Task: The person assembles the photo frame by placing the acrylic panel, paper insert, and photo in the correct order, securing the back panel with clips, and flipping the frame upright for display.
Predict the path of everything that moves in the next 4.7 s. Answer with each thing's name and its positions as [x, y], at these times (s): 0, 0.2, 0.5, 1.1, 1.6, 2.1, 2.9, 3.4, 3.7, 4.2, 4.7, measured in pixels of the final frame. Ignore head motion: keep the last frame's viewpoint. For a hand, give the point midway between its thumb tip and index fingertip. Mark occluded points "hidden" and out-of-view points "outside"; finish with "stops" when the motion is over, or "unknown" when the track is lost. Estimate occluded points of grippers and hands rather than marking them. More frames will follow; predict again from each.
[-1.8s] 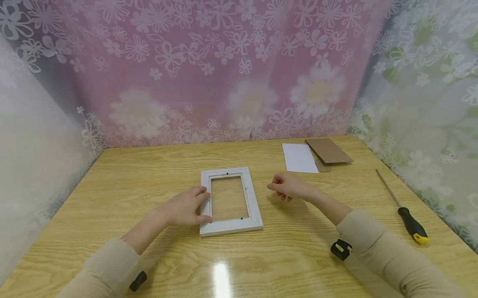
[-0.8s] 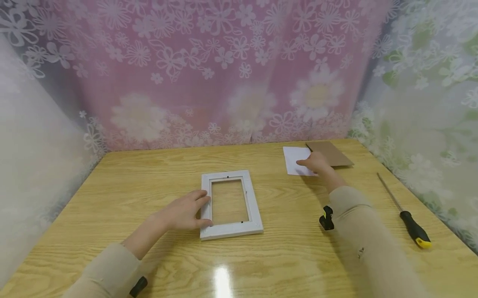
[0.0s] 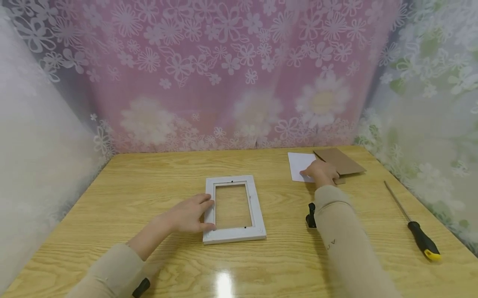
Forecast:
white paper sheet: [304, 166] [304, 167] [303, 170] [304, 171] [305, 173] [300, 175] [278, 179] [264, 185] [254, 190] [249, 192] [244, 199]
right hand: [313, 173] [313, 173] [313, 172] [320, 176] [325, 177] [321, 180] [300, 185] [286, 189] [277, 193] [270, 200] [265, 204]

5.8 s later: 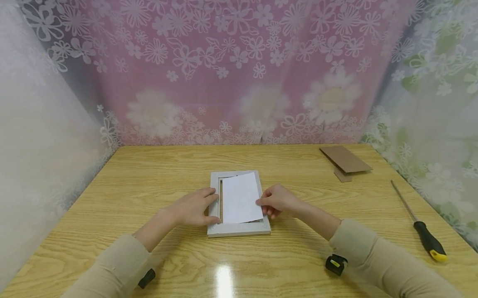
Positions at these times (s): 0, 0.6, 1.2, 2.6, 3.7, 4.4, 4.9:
right hand: [264, 206] [261, 206] [260, 207] [259, 212] [274, 193] [315, 165] [344, 161]

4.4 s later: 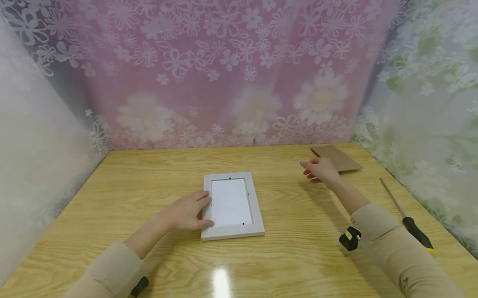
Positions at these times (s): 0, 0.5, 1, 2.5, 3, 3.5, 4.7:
brown back panel with stand: [336, 158] [336, 158] [336, 159] hidden [338, 154] [340, 149] [324, 149]
right hand: [306, 165] [334, 161] [348, 168] unknown

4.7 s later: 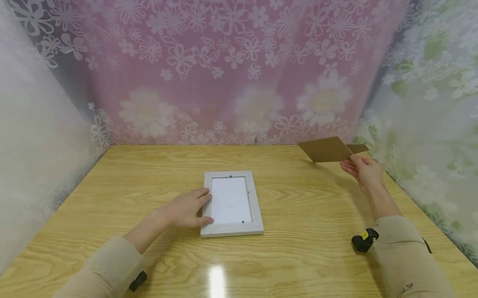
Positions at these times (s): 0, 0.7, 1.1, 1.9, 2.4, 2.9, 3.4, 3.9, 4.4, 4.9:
brown back panel with stand: [327, 150] [329, 159] [320, 159] [301, 160] [282, 167] [261, 176] [246, 184] [241, 193] [237, 196] [235, 197]
right hand: [354, 155] [345, 163] [337, 168] [322, 169] [303, 175] [287, 186] [275, 193] [267, 199] [262, 203] [259, 205]

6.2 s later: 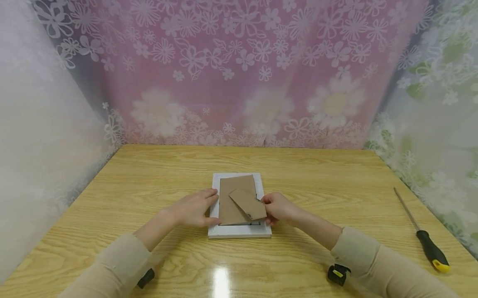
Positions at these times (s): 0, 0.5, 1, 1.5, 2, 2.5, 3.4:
right hand: [263, 210] [263, 210] [263, 211] [267, 213] [273, 213] [283, 209] [344, 193]

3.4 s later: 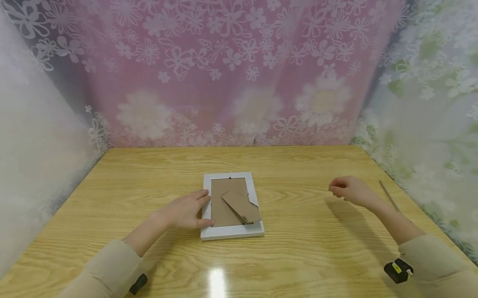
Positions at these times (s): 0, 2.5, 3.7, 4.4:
black and yellow screwdriver: [393, 203] [358, 194] [291, 189] [293, 191]
right hand: [332, 189] [355, 193] [300, 197] [297, 201]

